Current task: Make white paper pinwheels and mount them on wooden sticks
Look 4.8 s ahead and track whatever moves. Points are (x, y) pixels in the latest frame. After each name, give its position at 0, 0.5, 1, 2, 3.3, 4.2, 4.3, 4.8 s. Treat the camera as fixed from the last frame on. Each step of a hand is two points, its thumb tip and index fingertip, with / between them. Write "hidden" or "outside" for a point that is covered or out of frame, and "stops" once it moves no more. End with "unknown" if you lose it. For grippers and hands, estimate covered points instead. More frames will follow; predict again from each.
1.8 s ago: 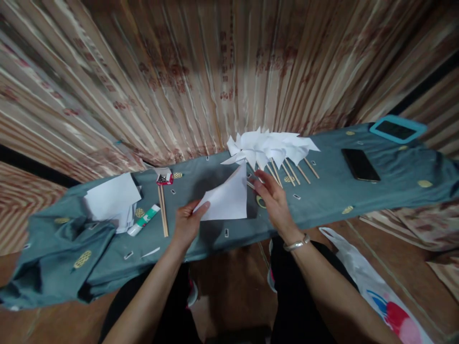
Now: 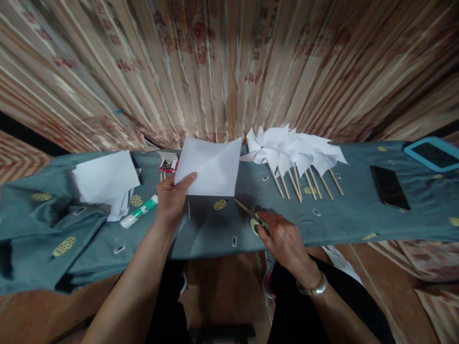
creased white paper square: (210, 169) (194, 160) (194, 163) (216, 174) (213, 175) (221, 181) stops
green-handled scissors: (253, 218) (251, 221) (249, 224) (245, 226) stops
left hand: (198, 174)/(194, 172) (184, 170)/(181, 167) (185, 172)/(179, 169) (205, 180)/(202, 177) (203, 181)/(200, 179) (210, 187)/(208, 183) stops
right hand: (262, 224)/(257, 217) (256, 228)/(251, 220) (254, 229)/(242, 223) (246, 238)/(234, 224) (241, 239)/(234, 226) (242, 238)/(236, 224) stops

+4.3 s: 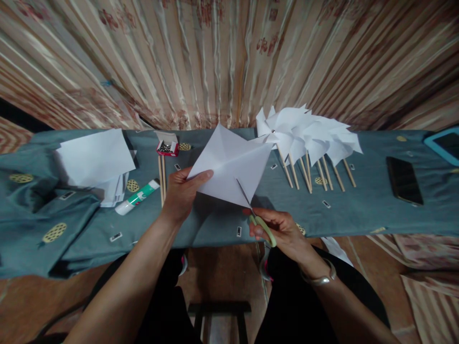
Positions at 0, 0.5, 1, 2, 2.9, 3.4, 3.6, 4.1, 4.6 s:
creased white paper square: (228, 166) (228, 166) (236, 171) (237, 172) (238, 173) stops
left hand: (215, 172)/(213, 169) (216, 173)/(213, 169) (222, 176)/(219, 174) (222, 178)/(219, 176) (222, 180)/(220, 177) stops

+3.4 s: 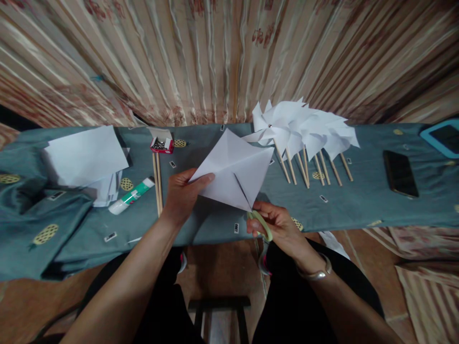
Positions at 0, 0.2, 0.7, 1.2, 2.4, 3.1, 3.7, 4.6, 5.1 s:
creased white paper square: (232, 169) (232, 169) (233, 169) (234, 172) (242, 201) (236, 173) (193, 146) (209, 153) (210, 155)
green-handled scissors: (253, 212) (253, 213) (253, 213) (253, 214) (279, 195) (273, 176) (238, 226) (235, 223) (235, 222)
left hand: (216, 175)/(215, 174) (216, 175)/(214, 173) (218, 177)/(214, 175) (217, 177)/(215, 176) (228, 192)/(223, 174) (244, 188)/(234, 180) (204, 160)/(195, 152) (218, 167)/(210, 161) (219, 168)/(211, 163)
right hand: (248, 223)/(240, 211) (249, 222)/(243, 213) (249, 224)/(243, 215) (247, 222)/(245, 216) (266, 201)/(269, 184) (253, 182)/(261, 172) (229, 243)/(225, 230) (226, 237)/(222, 228) (226, 236)/(223, 227)

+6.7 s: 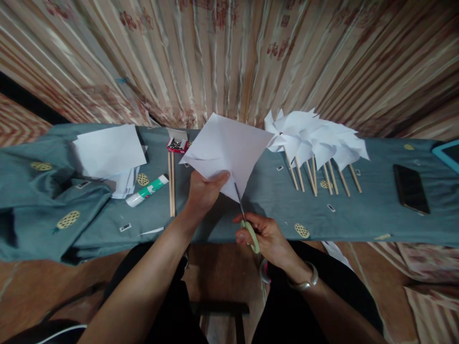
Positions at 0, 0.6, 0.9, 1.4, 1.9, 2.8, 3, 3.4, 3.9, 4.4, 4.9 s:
creased white paper square: (227, 155) (231, 160) (231, 161) (235, 163) (235, 162) (238, 165) stops
left hand: (231, 172)/(223, 169) (235, 178)/(229, 176) (235, 178)/(230, 176) (237, 181)/(231, 180) (236, 181)/(231, 180) (239, 184)/(234, 182) stops
right hand: (233, 233)/(233, 224) (235, 227)/(233, 222) (234, 227)/(233, 221) (236, 225)/(234, 222) (234, 225)/(234, 223) (234, 225)/(240, 225) (235, 224)/(243, 225) (235, 223)/(239, 221) stops

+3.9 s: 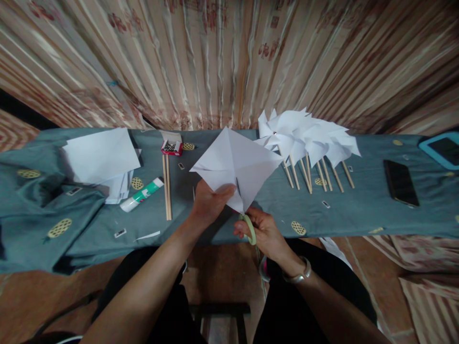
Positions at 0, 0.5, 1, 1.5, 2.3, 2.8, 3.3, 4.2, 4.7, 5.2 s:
creased white paper square: (235, 168) (235, 169) (234, 169) (234, 170) (229, 170) (218, 173) (240, 194) (219, 159) (217, 156) (220, 159)
green-handled scissors: (245, 216) (245, 217) (244, 217) (244, 217) (242, 222) (306, 190) (282, 186) (264, 197) (252, 219) (252, 220)
left hand: (235, 187)/(230, 181) (235, 187)/(231, 182) (234, 187)/(230, 182) (234, 188)/(229, 184) (229, 187)/(223, 180) (217, 192)/(211, 185) (231, 206)/(231, 201) (209, 165)/(208, 156) (206, 163)/(208, 152) (210, 164)/(212, 154)
right hand: (232, 224)/(235, 221) (233, 222)/(233, 220) (231, 222)/(233, 221) (229, 224)/(231, 220) (228, 235)/(227, 222) (300, 198)/(283, 192) (266, 195)/(269, 185) (254, 197)/(249, 196) (245, 232)/(240, 227) (244, 231)/(239, 227)

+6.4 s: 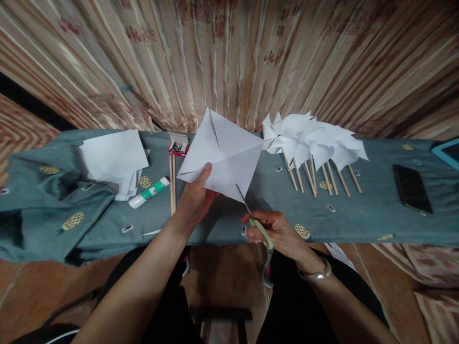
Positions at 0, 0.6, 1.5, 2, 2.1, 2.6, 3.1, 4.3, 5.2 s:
creased white paper square: (222, 158) (227, 164) (231, 166) (234, 168) stops
left hand: (212, 163)/(211, 155) (216, 168)/(218, 159) (220, 170)/(222, 163) (224, 174)/(226, 168) (224, 174)/(226, 168) (224, 174)/(225, 168) stops

